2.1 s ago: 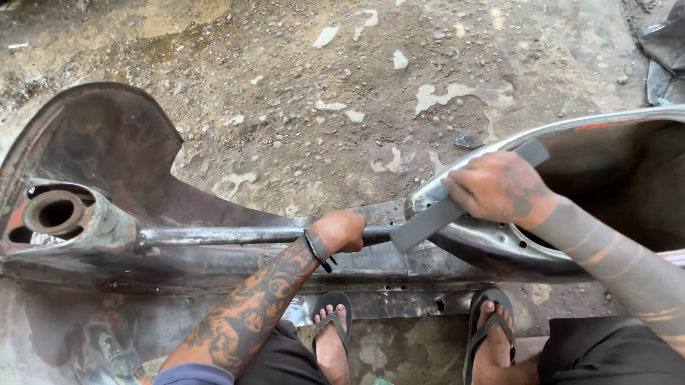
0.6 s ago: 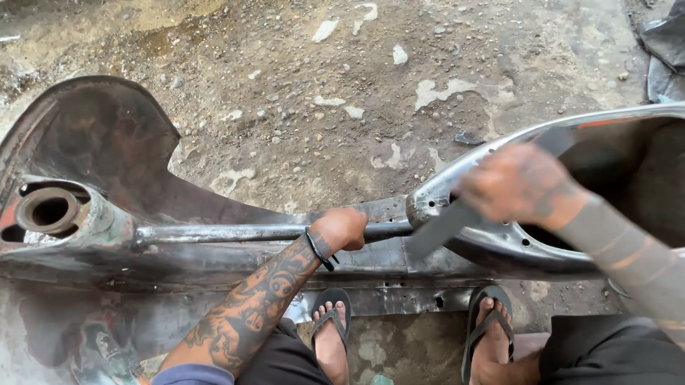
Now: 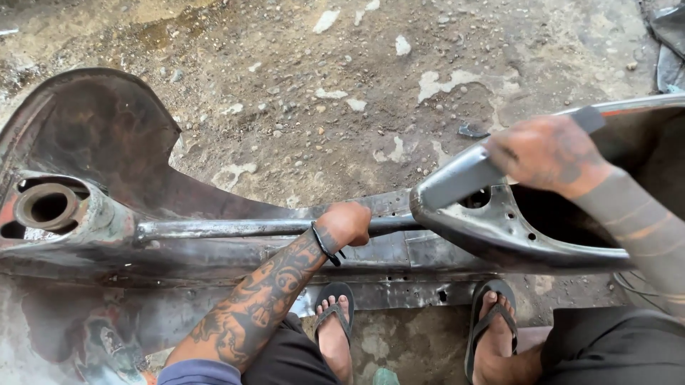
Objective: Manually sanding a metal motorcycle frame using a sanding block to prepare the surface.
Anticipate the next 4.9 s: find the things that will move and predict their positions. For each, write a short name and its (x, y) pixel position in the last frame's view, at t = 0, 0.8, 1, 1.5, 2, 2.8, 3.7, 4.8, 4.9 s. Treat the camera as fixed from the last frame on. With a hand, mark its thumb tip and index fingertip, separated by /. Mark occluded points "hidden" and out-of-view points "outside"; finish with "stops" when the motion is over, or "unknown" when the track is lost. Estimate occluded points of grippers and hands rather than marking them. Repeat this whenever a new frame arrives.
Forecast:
long dark gray sanding block / brush: (512, 158) (512, 159) (485, 186) (490, 179) (520, 144) (524, 139) stops
left hand: (360, 233)/(359, 230) (360, 233)/(359, 228) (359, 233)/(359, 229) (358, 232)/(358, 231) (404, 235)/(418, 164) (412, 251)/(416, 183) (422, 272)/(415, 205) (420, 262)/(416, 193) (419, 261)/(414, 195)
right hand: (484, 152)/(506, 165) (485, 147)/(507, 163) (463, 173)/(479, 181) (463, 168)/(481, 177) (516, 120)/(548, 148) (519, 115)/(552, 136) stops

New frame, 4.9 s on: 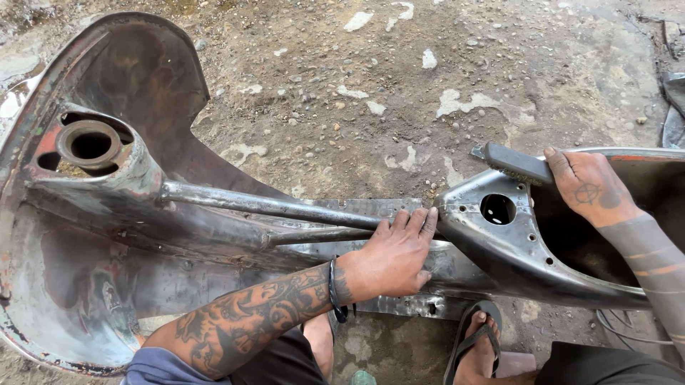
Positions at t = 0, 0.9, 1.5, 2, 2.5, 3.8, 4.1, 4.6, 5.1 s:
long dark gray sanding block / brush: (550, 173) (551, 173) (522, 206) (530, 170) (501, 181) (520, 191) (504, 184) (466, 203) (522, 220)
left hand: (430, 274)/(436, 209) (410, 272)/(427, 221) (440, 196)/(437, 157) (436, 221)/(430, 194) (420, 232)/(413, 196) (377, 244)/(354, 228) stops
right hand: (548, 149)/(577, 177) (549, 149)/(579, 180) (492, 219)/(526, 198) (543, 167)/(585, 124) (537, 129)/(538, 148) (531, 175)/(525, 164) (502, 163)/(502, 152) (465, 170)/(469, 181) (535, 187)/(530, 193)

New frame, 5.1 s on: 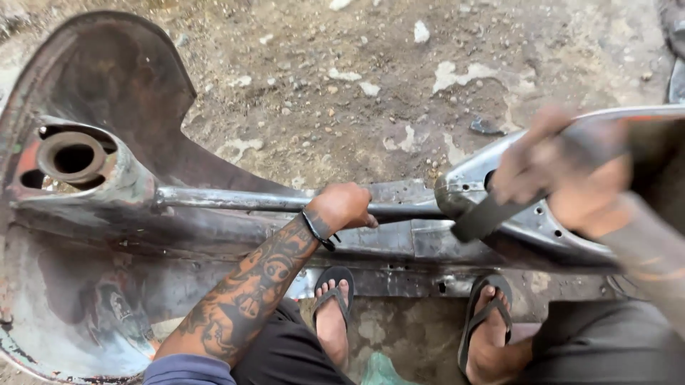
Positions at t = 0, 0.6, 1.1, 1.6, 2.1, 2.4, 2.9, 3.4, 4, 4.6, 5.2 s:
long dark gray sanding block / brush: (524, 187) (566, 328) (526, 354) (522, 327) (482, 265) (436, 234) (420, 232) (423, 244) (421, 250) (426, 230) (427, 223)
left hand: (377, 224)/(357, 210) (378, 220)/(364, 196) (472, 316)/(430, 311) (476, 269)/(439, 240) (469, 211)/(437, 181) (453, 176)/(431, 146) (440, 171)/(423, 146) (445, 185)/(433, 156) (437, 194)/(425, 162) (426, 185)/(414, 152) (440, 179)/(435, 143)
right hand: (537, 151)/(532, 158) (575, 350)/(580, 343) (585, 351)/(576, 348) outside/(581, 375) (507, 342)/(522, 318) (462, 372)/(473, 327) outside/(425, 364) outside/(421, 378) (435, 360)/(425, 328) (422, 378)/(412, 352) outside/(411, 361)

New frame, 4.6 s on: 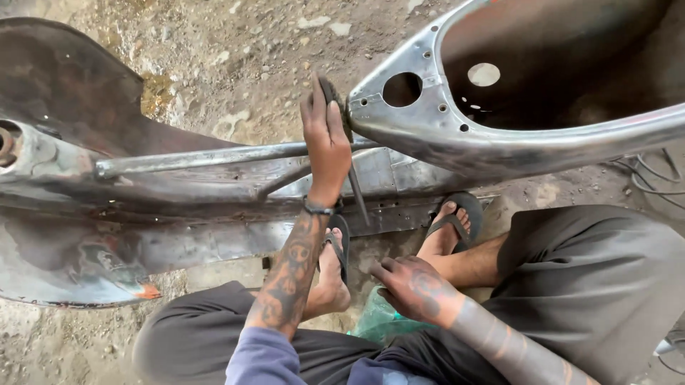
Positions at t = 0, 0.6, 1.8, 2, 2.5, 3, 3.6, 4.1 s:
long dark gray sanding block / brush: (346, 155) (338, 147) (389, 255) (382, 244) (373, 186) (391, 207) (389, 187) (381, 181)
left hand: (332, 111)/(315, 80) (341, 101)/(325, 65) (363, 216)/(355, 201) (365, 211)/(351, 196) (368, 158)/(361, 145) (393, 188)/(380, 172) (386, 170)/(377, 150) (375, 162)/(366, 140)
right hand: (382, 295)/(370, 273) (382, 302)/(371, 281) (390, 283)/(394, 276) (380, 254)/(384, 250) (366, 182)/(372, 188) (390, 207)/(401, 212) (392, 191)/(394, 197) (384, 186)/(385, 190)

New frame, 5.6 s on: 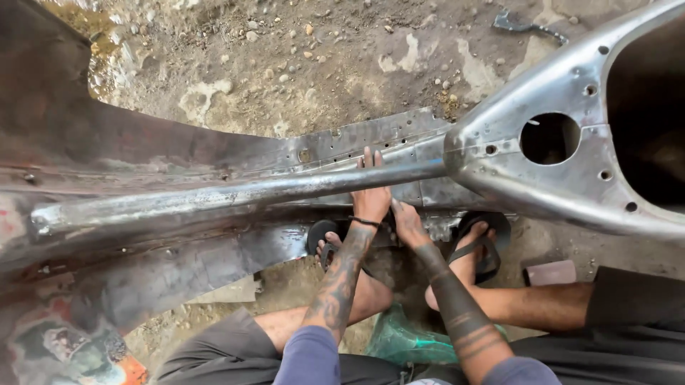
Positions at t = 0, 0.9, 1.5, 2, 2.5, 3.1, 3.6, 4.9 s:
long dark gray sanding block / brush: (390, 200) (444, 241) (442, 239) (378, 225) (337, 225) (322, 233) (420, 207) (445, 220)
left hand: (389, 174)/(377, 152) (360, 210)/(343, 188) (363, 237)/(355, 216) (321, 251)/(309, 228) (314, 227)/(300, 208) (283, 230)/(276, 221) (339, 210)/(313, 191) (422, 222)/(414, 192)
right hand: (396, 195)/(388, 207) (442, 249)/(435, 264) (436, 250)/(436, 240) (373, 240)/(376, 211) (341, 241)/(334, 214) (314, 238)/(304, 210) (418, 227)/(422, 196) (443, 244)/(453, 213)

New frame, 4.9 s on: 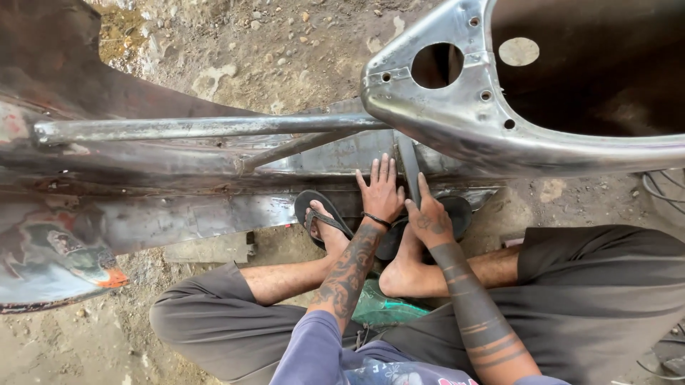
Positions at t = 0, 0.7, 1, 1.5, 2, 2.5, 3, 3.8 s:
long dark gray sanding block / brush: (412, 180) (396, 181) (395, 174) (399, 179) (399, 162) (392, 158) (420, 181) (332, 209)
left hand: (399, 189)/(392, 160) (396, 169)/(392, 148) (395, 168)/(391, 146) (395, 165)/(394, 145) (393, 144)/(390, 130) (392, 133)/(389, 124) (338, 204)/(336, 177) (264, 148)/(252, 132)
right hand: (409, 201)/(422, 175) (396, 201)/(407, 173) (392, 202)/(398, 169) (395, 195)/(402, 166) (388, 178)/(396, 167) (384, 177)/(391, 159) (406, 203)/(423, 174) (335, 231)/(334, 202)

